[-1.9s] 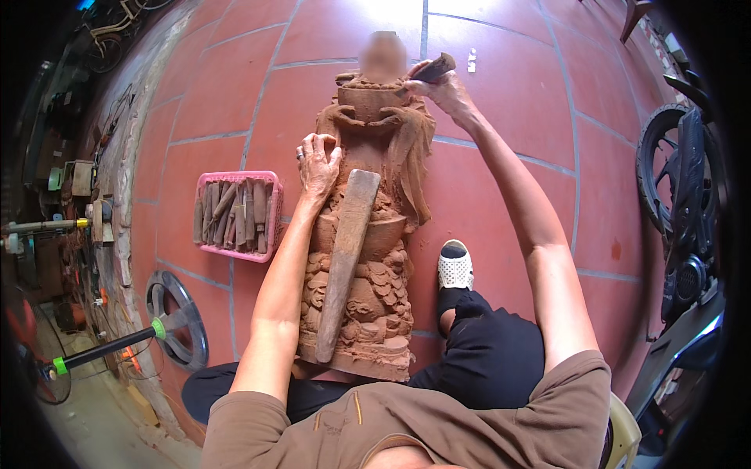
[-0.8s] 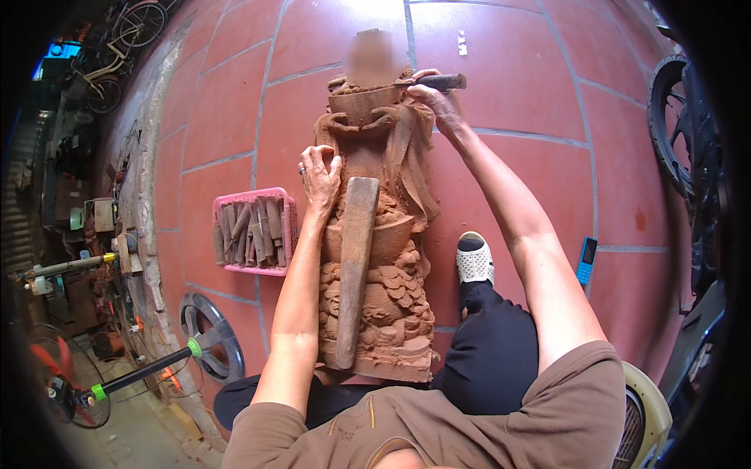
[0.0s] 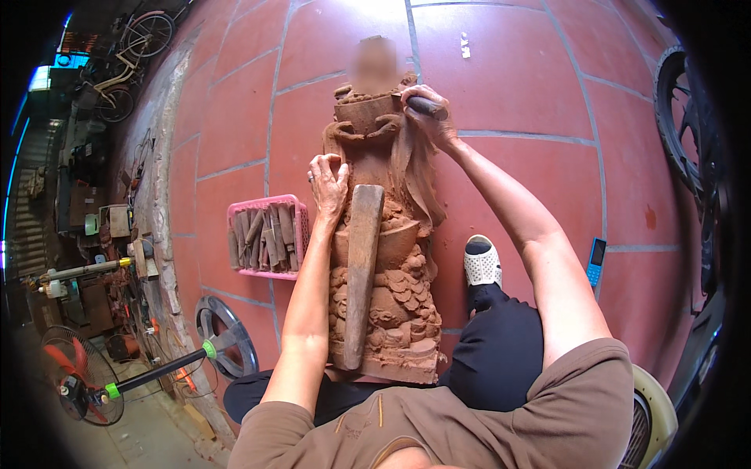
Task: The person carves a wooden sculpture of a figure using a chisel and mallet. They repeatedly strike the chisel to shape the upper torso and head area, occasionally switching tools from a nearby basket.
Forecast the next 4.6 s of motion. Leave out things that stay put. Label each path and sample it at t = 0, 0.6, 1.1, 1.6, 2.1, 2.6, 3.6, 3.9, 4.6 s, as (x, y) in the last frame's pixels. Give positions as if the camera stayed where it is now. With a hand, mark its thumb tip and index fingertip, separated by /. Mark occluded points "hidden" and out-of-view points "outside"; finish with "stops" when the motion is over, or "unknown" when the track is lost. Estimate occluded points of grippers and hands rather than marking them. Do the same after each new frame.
dark-handled carving chisel: (424, 106) (429, 102) (430, 114) (425, 103) (429, 102) (430, 103) (450, 90) (441, 102) (447, 96)
right hand: (408, 107)/(405, 98) (406, 106)/(408, 98) (409, 117)/(412, 112) (401, 106)/(405, 99) (405, 105)/(408, 98) (408, 112)/(411, 106) (424, 88)/(426, 87) (420, 102)/(421, 99) (424, 92)/(424, 89)

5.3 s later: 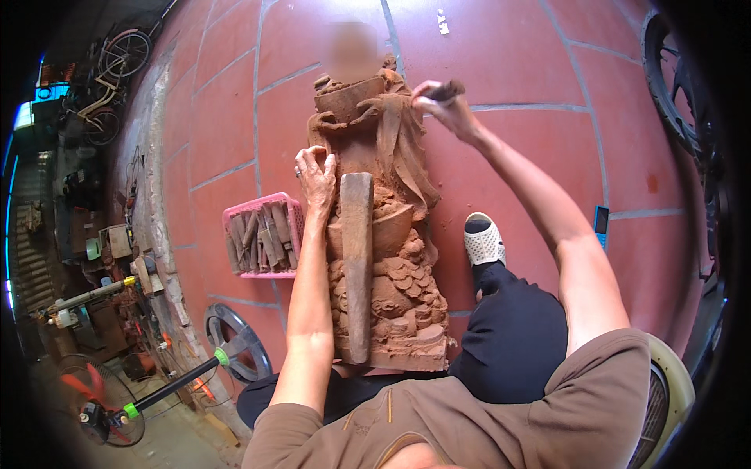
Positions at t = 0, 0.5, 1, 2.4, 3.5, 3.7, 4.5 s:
dark-handled carving chisel: (440, 94) (436, 98) (441, 103) (436, 92) (441, 123) (454, 106) (424, 161)
left hand: (333, 156)/(321, 149) (332, 156)/(320, 149) (332, 155)/(321, 149) (332, 155)/(321, 148) (359, 232)/(342, 200) (376, 279)/(357, 229) (374, 280)/(353, 242)
right hand: (415, 104)/(414, 102) (412, 105)/(413, 107) (414, 110)/(413, 108) (413, 102)/(413, 101) (413, 129)/(415, 125) (423, 115)/(425, 112) (409, 158)/(409, 156)

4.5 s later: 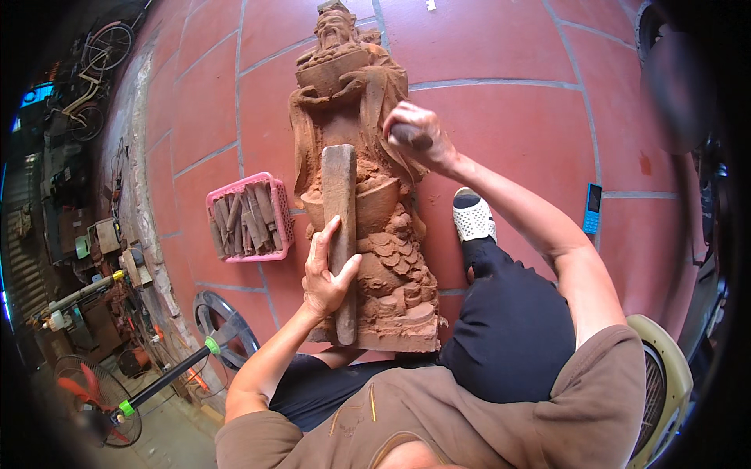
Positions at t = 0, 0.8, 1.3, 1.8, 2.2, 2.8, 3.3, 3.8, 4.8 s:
dark-handled carving chisel: (408, 134) (440, 123) (436, 134) (435, 123) (436, 134) (428, 116) (427, 107) (425, 115) (425, 143)
right hand: (393, 131)/(393, 129) (408, 133)/(409, 127) (404, 140)/(403, 135) (403, 136)/(403, 132) (408, 147)/(406, 143) (399, 129)/(399, 125) (397, 120)/(398, 119) (393, 130)/(395, 127) (398, 152)/(398, 149)

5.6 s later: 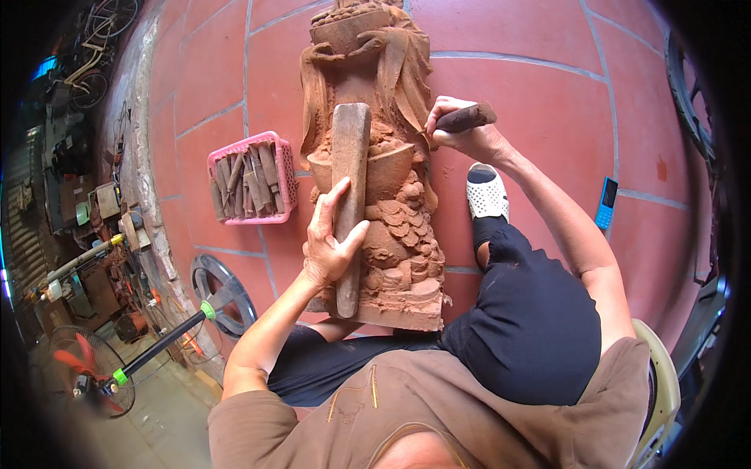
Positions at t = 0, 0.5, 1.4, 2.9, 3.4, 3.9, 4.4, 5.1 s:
dark-handled carving chisel: (460, 120) (460, 116) (435, 69) (421, 87) (426, 94) (427, 96) (430, 98) (433, 101)
long flat wooden mallet: (349, 205) (350, 207) (350, 222) (341, 120) (345, 126) (344, 127) (345, 136) (349, 121)
left hand: (366, 225)/(345, 180) (364, 223)/(344, 179) (369, 249)/(341, 215) (327, 172)/(341, 107) (326, 168)/(344, 106) (328, 177)/(344, 109) (336, 174)/(355, 111) (332, 171)/(348, 104)
right hand: (433, 131)/(431, 126) (434, 128)/(434, 124) (413, 81)/(415, 69) (391, 102)/(400, 87) (398, 101)/(404, 86) (404, 106)/(405, 93) (404, 106)/(406, 93) (412, 115)/(416, 101)

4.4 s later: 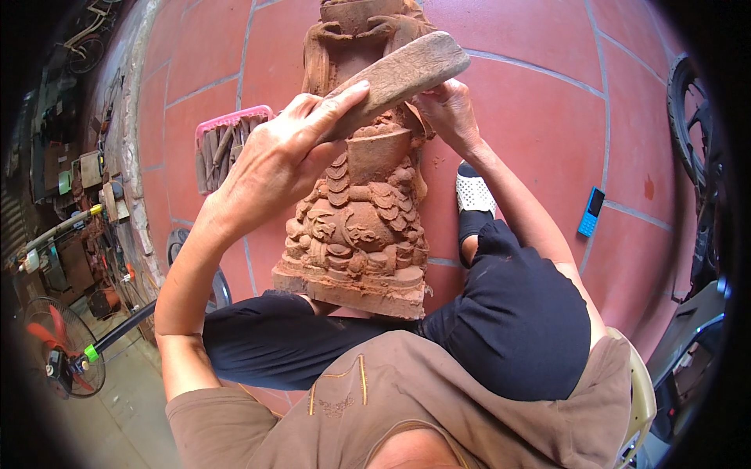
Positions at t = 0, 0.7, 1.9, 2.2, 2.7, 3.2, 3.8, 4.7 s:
dark-handled carving chisel: (431, 87) (434, 90) (434, 98) (434, 100) (452, 101) (438, 106) (420, 90) (351, 85)
long flat wooden mallet: (350, 108) (357, 92) (374, 108) (370, 105) (357, 101) (376, 113) (314, 79) (272, 137)
left hand: (334, 146)/(364, 83) (332, 141)/(360, 74) (344, 156)/(379, 91) (341, 151)/(376, 90) (334, 144)/(361, 81) (349, 158)/(385, 98) (297, 133)/(301, 67) (275, 161)/(257, 109)
right hand: (404, 91)/(408, 79) (412, 101)/(417, 88) (412, 109)/(416, 97) (409, 110)/(410, 102) (427, 110)/(431, 99) (413, 115)/(413, 103) (398, 101)/(403, 92) (360, 107)/(349, 74)

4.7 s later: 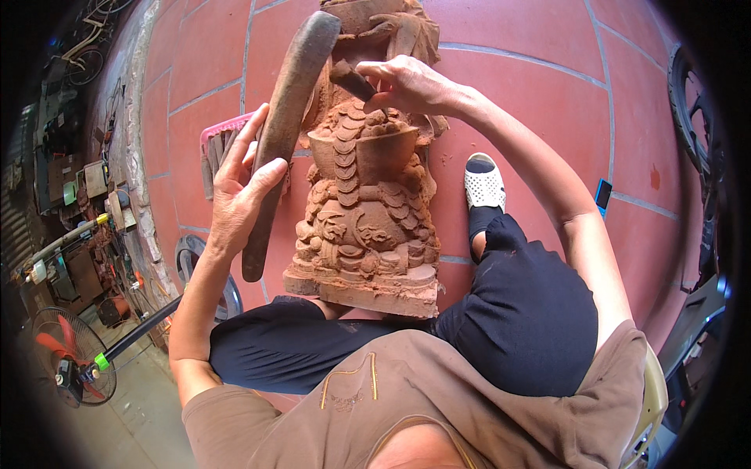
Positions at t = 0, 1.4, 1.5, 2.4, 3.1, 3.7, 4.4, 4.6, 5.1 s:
dark-handled carving chisel: (356, 84) (340, 93) (342, 95) (400, 58) (369, 79) (393, 81) (361, 166) (351, 155) (306, 182)
long flat wooden mallet: (279, 138) (266, 140) (282, 144) (263, 131) (260, 126) (305, 129) (254, 243) (294, 264) (306, 270)
left hand: (283, 162)/(262, 111) (271, 149)/(247, 108) (279, 155)/(262, 112) (265, 148)/(245, 101) (265, 152)/(246, 102) (305, 167)/(305, 102) (263, 268)/(242, 229) (300, 281)/(288, 244) (316, 278)/(313, 249)
right hand: (366, 106)/(353, 74) (356, 111)/(342, 86) (357, 113)/(342, 85) (387, 78)/(388, 53) (356, 96)/(355, 54) (376, 99)/(379, 71) (371, 154)/(341, 156) (366, 150)/(331, 149) (319, 172)/(292, 176)

